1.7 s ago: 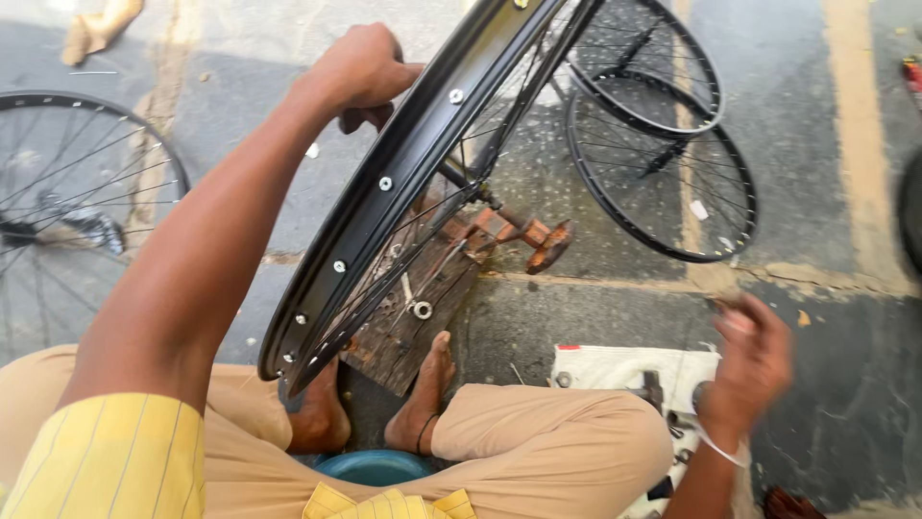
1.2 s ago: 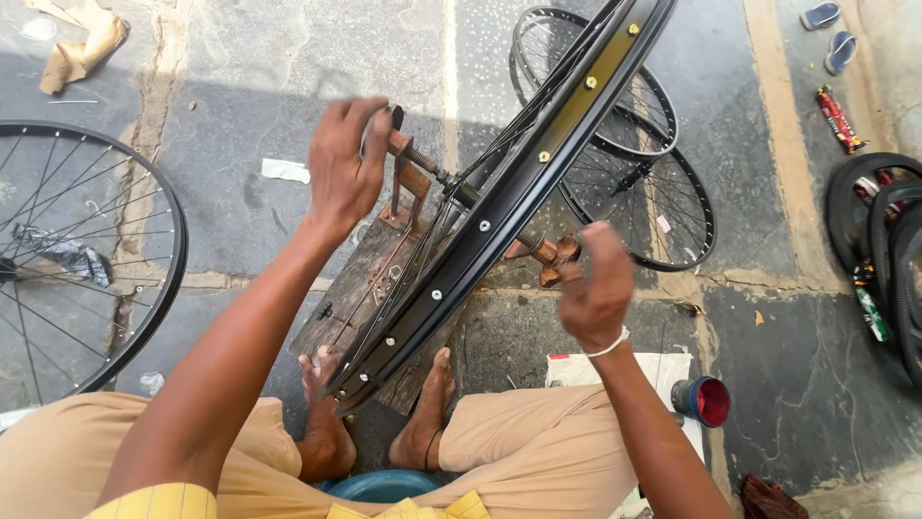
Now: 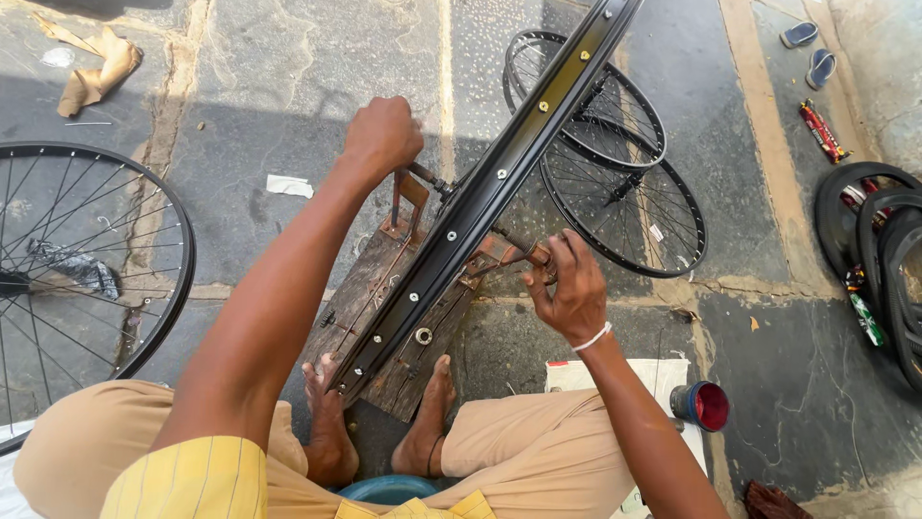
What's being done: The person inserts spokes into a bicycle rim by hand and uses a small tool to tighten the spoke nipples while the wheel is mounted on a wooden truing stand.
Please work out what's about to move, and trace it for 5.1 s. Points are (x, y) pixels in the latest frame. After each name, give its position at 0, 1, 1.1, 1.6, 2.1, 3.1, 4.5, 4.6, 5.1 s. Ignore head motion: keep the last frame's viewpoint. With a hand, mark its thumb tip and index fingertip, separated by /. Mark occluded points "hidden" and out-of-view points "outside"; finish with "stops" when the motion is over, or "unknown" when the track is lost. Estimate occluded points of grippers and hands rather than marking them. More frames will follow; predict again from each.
black spoked bicycle wheel: (483, 199) (483, 199) (483, 199) (483, 199) (477, 191) (449, 191) stops
left hand: (418, 122)/(403, 128) (414, 113)/(388, 127) (400, 118)/(390, 121) (404, 116)/(394, 134) (402, 101)/(401, 121) (395, 120)/(385, 137) (397, 95)/(387, 115) stops
right hand: (527, 271)/(555, 241) (520, 247)/(537, 237) (531, 240)/(542, 237) (534, 239)/(550, 228) (579, 119)/(593, 59) (528, 247)/(539, 237) (528, 231)/(535, 231) (537, 213)/(532, 230) (538, 225)/(542, 224)

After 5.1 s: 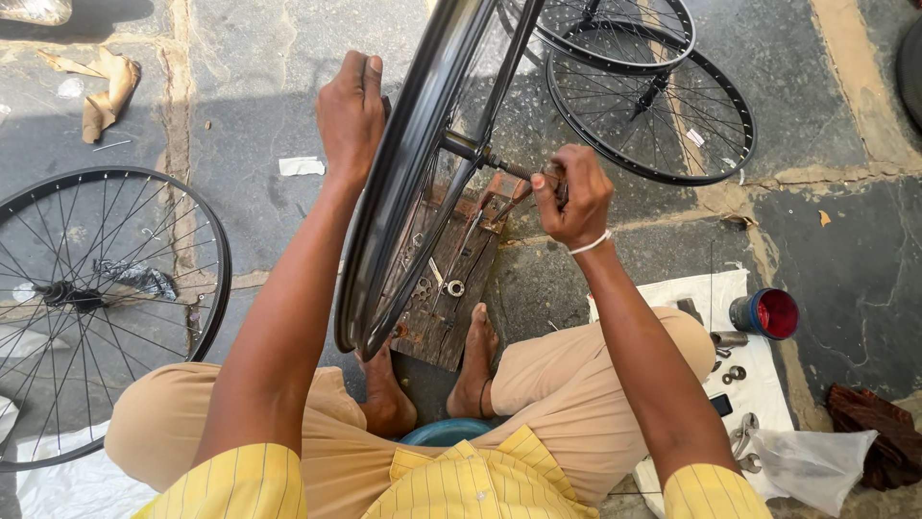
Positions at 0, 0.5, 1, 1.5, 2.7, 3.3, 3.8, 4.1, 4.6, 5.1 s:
black spoked bicycle wheel: (444, 144) (444, 144) (444, 144) (444, 144) (444, 144) (444, 144) (414, 164) (416, 181) (450, 143) (445, 144)
small round metal spoke key: (455, 288) (455, 288) (441, 296) (456, 278) (389, 348) (389, 366) (403, 307) (389, 309) hidden hidden
left hand: (373, 57)/(371, 82) (375, 61)/(370, 87) (325, 201)/(324, 227) (375, 271)/(370, 270) (383, 281)/(374, 277) (383, 288)/(370, 278) (363, 193)/(361, 187) (349, 363)/(307, 272) (426, 313)/(380, 270) (425, 310)/(359, 240)
right hand: (548, 164)/(555, 160) (583, 155)/(552, 183) (448, 315)/(446, 298) (453, 288)/(465, 287) (380, 355)/(394, 349) (376, 370)/(398, 368) (410, 336)/(410, 305) (388, 328)/(380, 295) (412, 295)/(383, 238) (382, 277)/(413, 243)

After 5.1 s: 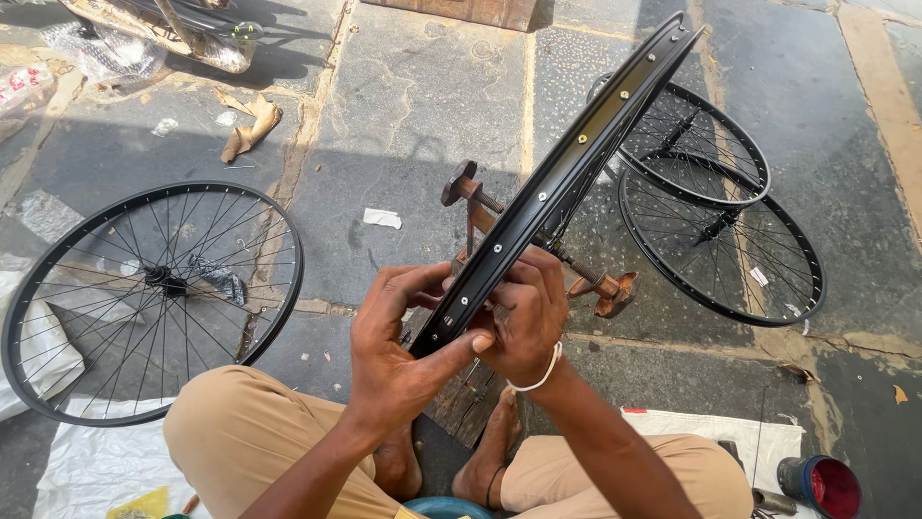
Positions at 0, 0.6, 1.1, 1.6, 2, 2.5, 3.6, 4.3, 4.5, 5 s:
black spoked bicycle wheel: (555, 195) (555, 199) (560, 188) (562, 191) (570, 189) (568, 187) (562, 189) (567, 180) (563, 189) (564, 202)
left hand: (484, 339)/(446, 267) (495, 323)/(464, 262) (504, 321)/(476, 283) (503, 331)/(475, 257) (509, 309)/(477, 253) (500, 319)/(481, 258) (510, 317)/(485, 265) (504, 313)/(463, 272) (501, 321)/(466, 274) (494, 352)/(470, 270)
right hand: (454, 302)/(488, 280) (454, 300)/(500, 274) (500, 310)/(484, 258) (497, 299)/(506, 273) (506, 286)/(516, 243) (474, 289)/(509, 278) (493, 290)/(505, 258) (503, 311)/(478, 256) (483, 296)/(491, 258) (492, 341)/(498, 307)

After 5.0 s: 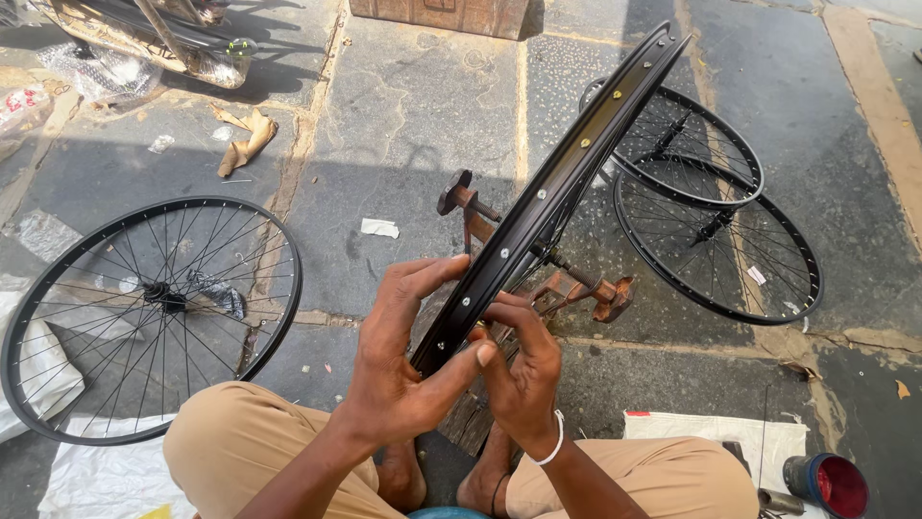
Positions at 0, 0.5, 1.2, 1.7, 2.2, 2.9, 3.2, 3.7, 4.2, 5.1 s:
black spoked bicycle wheel: (550, 202) (561, 200) (544, 194) (553, 198) (548, 199) (563, 199) (553, 191) (571, 194) (564, 192) (511, 244)
left hand: (482, 349)/(455, 267) (488, 338)/(468, 288) (492, 322)/(474, 269) (501, 333)/(485, 270) (490, 342)/(454, 251) (496, 329)/(477, 272) (497, 326)/(491, 263) (512, 321)/(496, 257) (506, 313)/(484, 262) (355, 332)/(373, 332)
right hand: (482, 340)/(487, 306) (494, 330)/(480, 265) (483, 304)/(494, 266) (494, 312)/(499, 260) (499, 297)/(505, 283) (488, 287)/(503, 255) (484, 312)/(501, 282) (487, 320)/(512, 300) (478, 294)/(499, 263) (543, 353)/(540, 358)

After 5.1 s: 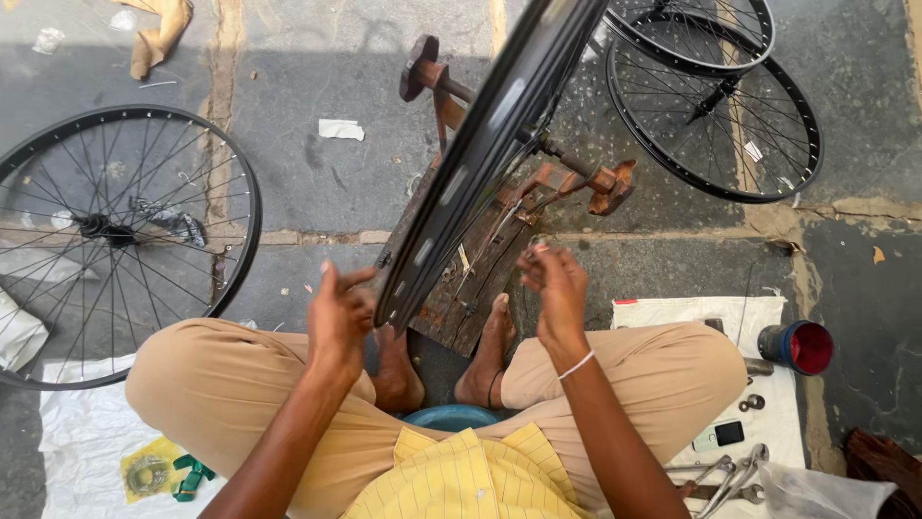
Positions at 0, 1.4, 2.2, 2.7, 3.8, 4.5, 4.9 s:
black spoked bicycle wheel: (497, 130) (483, 134) (500, 103) (468, 139) (541, 105) (574, 69) (591, 80)
left hand: (326, 254)/(349, 250) (416, 309)/(406, 307) (519, 136)/(469, 68) (414, 310)/(406, 306) (461, 284)/(415, 234) (491, 259)/(455, 197) (492, 261)/(461, 172)
right hand: (540, 250)/(537, 256) (454, 250)/(477, 281) (460, 256)/(477, 270) (454, 248)/(477, 277) (441, 257)/(434, 213) (480, 225)/(489, 182) (473, 239)/(479, 213)

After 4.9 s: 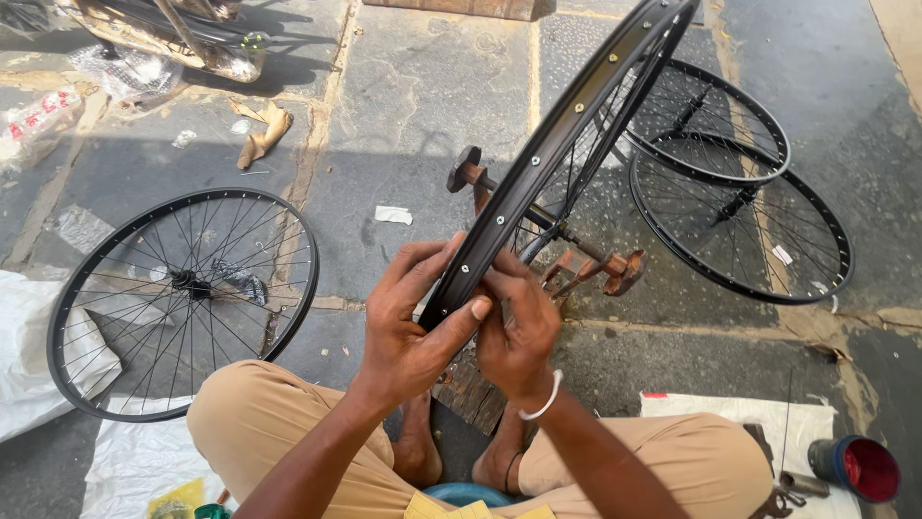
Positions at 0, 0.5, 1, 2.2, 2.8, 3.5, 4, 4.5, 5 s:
black spoked bicycle wheel: (559, 173) (533, 177) (556, 161) (565, 168) (554, 167) (522, 193) (504, 194) stops
small round metal spoke key: hidden hidden hidden hidden hidden (563, 237) (520, 350) (450, 369) (439, 379)
left hand: (485, 304)/(463, 234) (477, 285)/(442, 228) (488, 316)/(453, 204) (483, 312)/(449, 246) (484, 298)/(459, 243) (428, 316)/(423, 276) (456, 266)/(443, 274) (466, 300)/(435, 318) (467, 300)/(435, 318)
right hand: (472, 287)/(477, 266) (448, 258)/(480, 237) (540, 215)/(544, 201) (462, 280)/(484, 252) (477, 270)/(487, 240) (554, 264)/(560, 254) (531, 357)/(524, 359) (439, 378)/(451, 376) (425, 369)/(436, 363)

